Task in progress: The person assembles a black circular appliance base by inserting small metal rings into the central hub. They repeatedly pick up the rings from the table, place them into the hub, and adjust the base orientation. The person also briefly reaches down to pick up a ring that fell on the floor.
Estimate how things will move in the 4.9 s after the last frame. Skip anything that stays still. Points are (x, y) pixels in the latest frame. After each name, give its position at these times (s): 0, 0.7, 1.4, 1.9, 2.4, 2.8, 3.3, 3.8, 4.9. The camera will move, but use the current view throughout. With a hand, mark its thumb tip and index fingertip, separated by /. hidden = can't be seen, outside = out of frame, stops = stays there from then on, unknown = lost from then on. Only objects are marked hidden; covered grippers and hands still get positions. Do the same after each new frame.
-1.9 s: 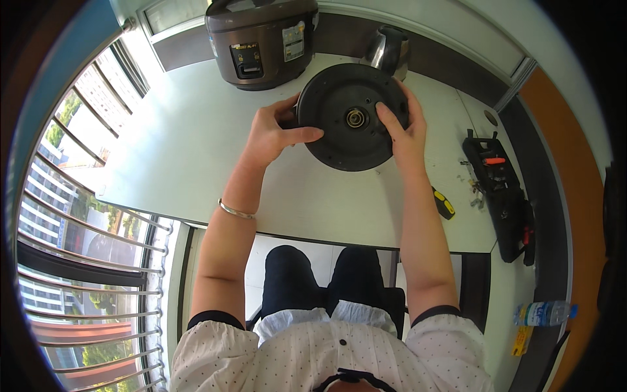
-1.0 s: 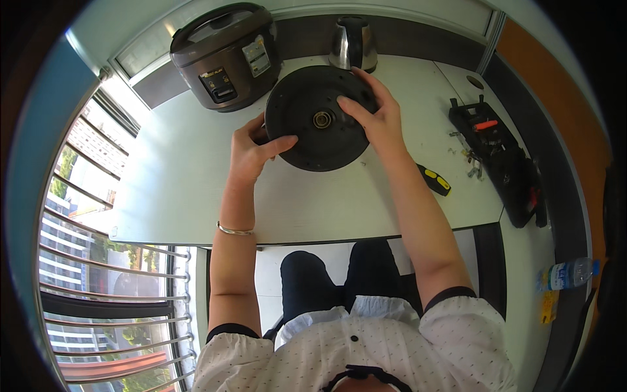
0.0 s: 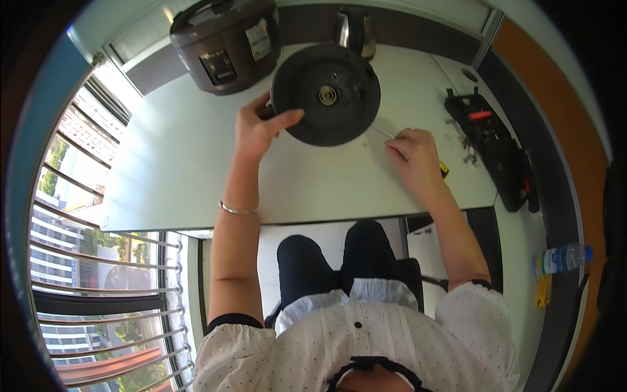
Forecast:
small metal screw: (365, 145) (366, 143) (347, 84) (337, 86) (337, 83) (341, 85) (340, 85) hidden hidden
left hand: (298, 112)/(282, 92) (302, 115)/(284, 91) (305, 119)/(284, 92) (308, 121)/(281, 93) (306, 119)/(281, 93) (306, 119)/(280, 93) (307, 118)/(280, 93) (306, 119)/(280, 93) (314, 122)/(283, 91)
right hand: (390, 148)/(389, 144) (370, 145)/(372, 145) (356, 89)/(360, 84) (347, 86)/(351, 81) (348, 83)/(354, 77) (354, 90)/(354, 81) (352, 89)/(351, 82) (347, 86)/(362, 67) (351, 90)/(371, 66)

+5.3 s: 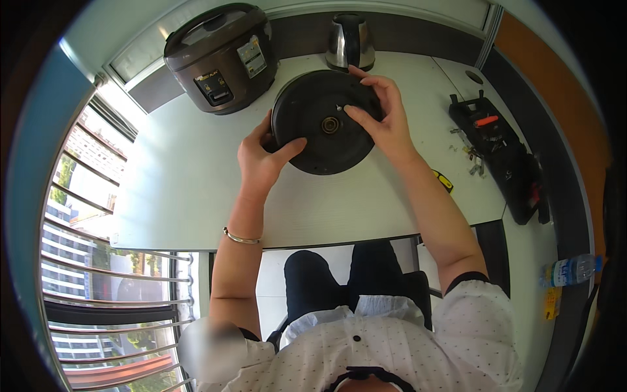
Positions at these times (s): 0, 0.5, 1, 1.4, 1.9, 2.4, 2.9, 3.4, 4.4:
kettle with black round base: (327, 122) (328, 121) (326, 120) (321, 116) (314, 114) (313, 114) (318, 114) stops
small metal screw: (339, 108) (341, 110) (341, 104) (351, 143) (359, 180) stops
left hand: (301, 142)/(279, 115) (303, 143)/(282, 115) (302, 141)/(281, 116) (295, 136)/(284, 116) (288, 132)/(279, 119) (287, 131)/(277, 117) (292, 132)/(281, 128) (292, 135)/(278, 117) (291, 134)/(278, 113)
right hand: (347, 111)/(362, 83) (348, 111)/(350, 105) (351, 103)/(355, 100) (364, 186)/(366, 181) (367, 178)/(371, 176) (340, 115)/(355, 76) (351, 88)/(348, 72) (353, 93)/(354, 75) (354, 93)/(355, 76)

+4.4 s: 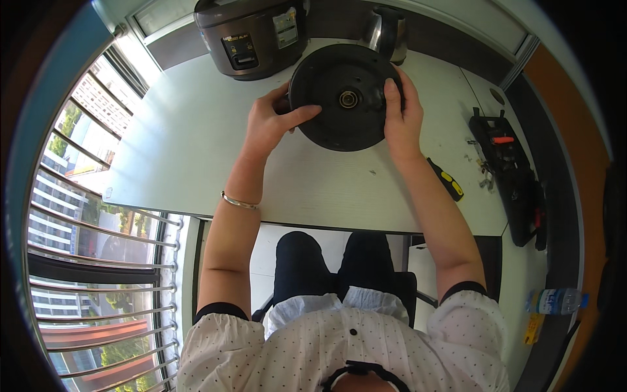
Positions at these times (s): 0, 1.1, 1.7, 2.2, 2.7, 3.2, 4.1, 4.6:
left hand: (316, 109)/(304, 86) (318, 115)/(310, 100) (319, 115)/(311, 93) (321, 115)/(308, 87) (322, 117)/(306, 85) (322, 119)/(305, 88) (331, 110)/(303, 85) (328, 112)/(304, 85)

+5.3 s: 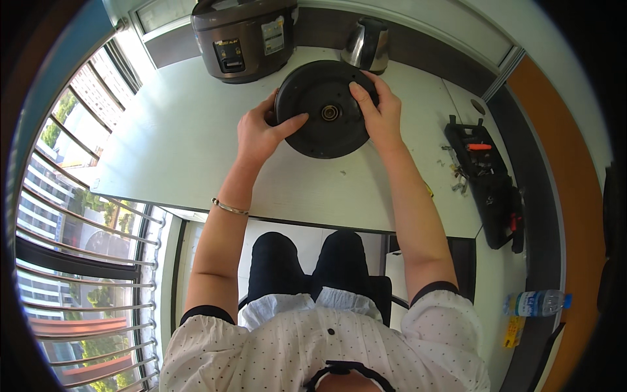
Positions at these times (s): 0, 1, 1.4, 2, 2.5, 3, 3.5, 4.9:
left hand: (304, 118)/(281, 94) (303, 116)/(285, 96) (302, 116)/(284, 96) (301, 113)/(291, 107) (300, 113)/(290, 104) (303, 116)/(284, 95) (302, 115)/(291, 106) (297, 112)/(287, 104)

